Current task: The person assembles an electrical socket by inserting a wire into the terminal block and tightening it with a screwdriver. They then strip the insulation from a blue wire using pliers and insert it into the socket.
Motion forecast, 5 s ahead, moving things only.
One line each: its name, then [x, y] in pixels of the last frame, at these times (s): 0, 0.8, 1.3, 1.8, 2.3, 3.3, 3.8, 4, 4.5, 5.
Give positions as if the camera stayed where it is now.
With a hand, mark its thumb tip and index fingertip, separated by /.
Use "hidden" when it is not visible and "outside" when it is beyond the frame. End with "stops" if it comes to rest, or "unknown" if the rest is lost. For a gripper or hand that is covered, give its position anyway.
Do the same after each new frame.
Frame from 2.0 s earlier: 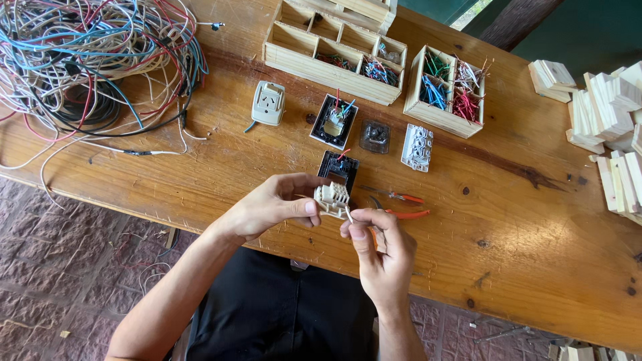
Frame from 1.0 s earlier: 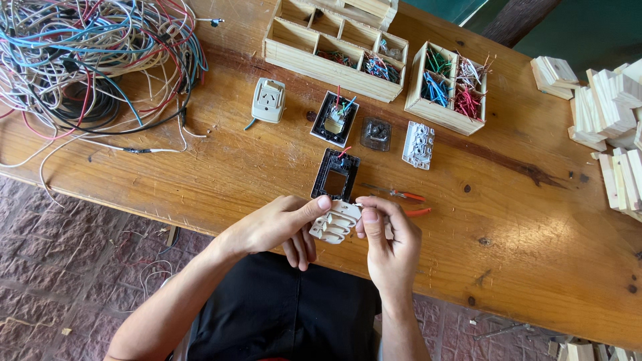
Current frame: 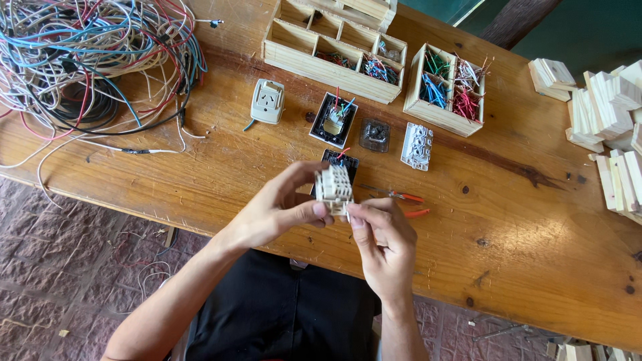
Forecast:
beige switch terminal block: [334, 189] [325, 181] [327, 181] [327, 182] [340, 169] [338, 176] [328, 175] [329, 176] [321, 154] [332, 164]
left hand: [322, 204]/[334, 177] [320, 207]/[326, 165] [323, 212]/[326, 156] [321, 212]/[327, 163] [319, 192]/[336, 154] [313, 191]/[313, 154] [312, 184]/[311, 150] [313, 185]/[312, 148] [299, 174]/[298, 132] [281, 226]/[281, 216]
right hand: [355, 218]/[349, 209] [338, 216]/[343, 211] [335, 224]/[351, 215] [335, 221]/[348, 217] [341, 196]/[352, 186] [359, 191]/[361, 185] [343, 200]/[342, 193] [342, 198]/[340, 190] [336, 176]/[342, 168] [343, 186]/[350, 184]

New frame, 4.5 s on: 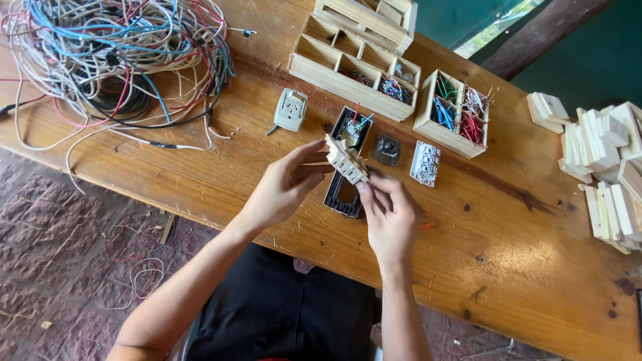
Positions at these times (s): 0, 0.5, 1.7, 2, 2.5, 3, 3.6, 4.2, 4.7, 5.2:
beige switch terminal block: [346, 160] [352, 171] [353, 181] [350, 181] [355, 197] [358, 200] [355, 206] [358, 211] [358, 207] [354, 201]
short white wire piece: hidden hidden hidden [377, 198] [382, 203] [383, 206] [382, 216] [383, 220] [385, 214] [383, 209]
left hand: [323, 178]/[326, 139] [299, 226]/[299, 216] [355, 199]/[355, 167] [350, 194]/[348, 162] [352, 211]/[358, 180] [358, 210]/[363, 179] [349, 218]/[358, 182] [351, 225]/[361, 190] [351, 220]/[361, 180] [349, 216]/[357, 178]
right hand: [359, 182]/[365, 175] [361, 192]/[366, 191] [372, 199]/[380, 194] [375, 203]/[381, 195] [392, 204]/[392, 203] [395, 202]/[387, 208] [393, 208]/[386, 222] [390, 216]/[390, 238] [397, 208]/[385, 235] [389, 207]/[390, 205]

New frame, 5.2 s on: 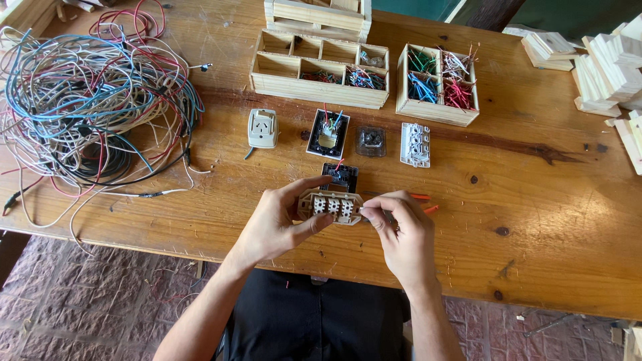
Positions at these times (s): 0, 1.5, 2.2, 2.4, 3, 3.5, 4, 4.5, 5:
beige switch terminal block: [331, 207] [329, 209] [329, 185] [327, 184] [326, 186] [312, 174] [304, 180] [308, 185] [308, 183]
short white wire piece: [359, 209] hidden hidden hidden [344, 209] [329, 201] hidden hidden hidden
red-handled screwdriver: [417, 197] [417, 197] [417, 197] [417, 197] [417, 197] [417, 197] [417, 197] [403, 194] [369, 213]
left hand: [328, 223]/[330, 182] [326, 223]/[330, 187] [331, 192]/[328, 162] [335, 200]/[328, 155] [330, 201]/[325, 145] [317, 189]/[313, 142] [296, 186]/[309, 148] [293, 181]/[318, 160] [316, 212]/[313, 155]
right hand: [365, 205]/[366, 202] [356, 213]/[359, 193] [352, 216]/[353, 203] [350, 216]/[352, 206] [347, 213]/[347, 209] [379, 206]/[374, 200] [410, 225]/[409, 216] [405, 204]/[406, 190] [382, 227]/[377, 208]

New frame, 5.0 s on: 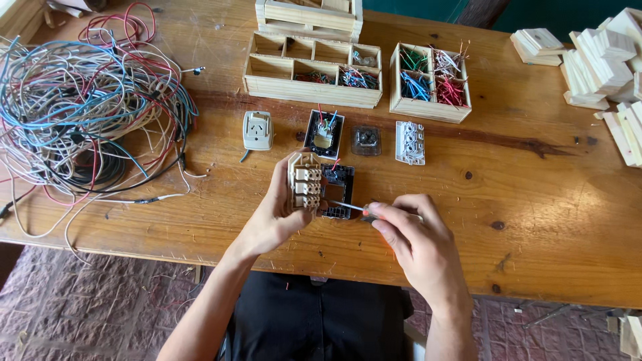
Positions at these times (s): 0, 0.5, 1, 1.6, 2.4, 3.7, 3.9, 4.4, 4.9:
red-handled screwdriver: [367, 211] [410, 199] [430, 207] [462, 207] [448, 206] [436, 210] [456, 204] [462, 193] [460, 199]
left hand: [314, 212]/[308, 155] [320, 214]/[312, 154] [322, 214]/[315, 158] [319, 211]/[312, 159] [319, 210]/[314, 159] [319, 207]/[312, 159] [322, 208]/[313, 160] stops
right hand: [379, 225]/[374, 206] [380, 228]/[373, 209] [362, 239]/[375, 224] [375, 240]/[378, 221] [369, 234]/[371, 215] [369, 237]/[375, 219] [372, 231]/[385, 217] [381, 225]/[389, 208] [375, 231]/[389, 203]

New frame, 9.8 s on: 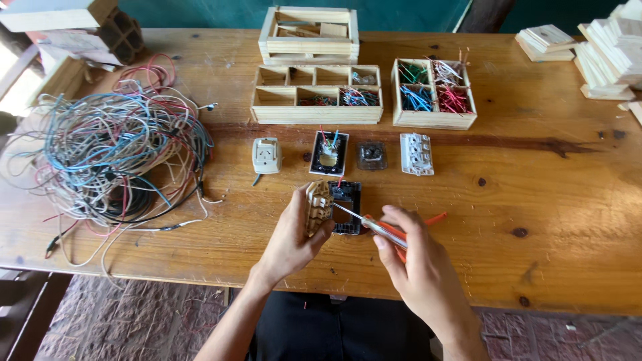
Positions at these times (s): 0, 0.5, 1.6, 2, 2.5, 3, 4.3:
beige switch terminal block: [318, 207] [314, 203] [294, 195] [294, 197] [293, 196] [313, 213] [291, 191]
red-handled screwdriver: [372, 224] [368, 224] [359, 230] [375, 226] [366, 230] [361, 252] [392, 201]
left hand: [331, 221]/[321, 193] [326, 220]/[315, 186] [295, 221]/[301, 173] [319, 231]/[292, 168] [305, 230]/[290, 162] [333, 244]/[313, 174] [304, 218]/[277, 160]
right hand: [376, 245]/[383, 212] [375, 250]/[383, 213] [374, 243]/[368, 213] [389, 238]/[381, 224] [370, 243]/[367, 229] [341, 256]/[342, 237] [394, 213]/[397, 196]

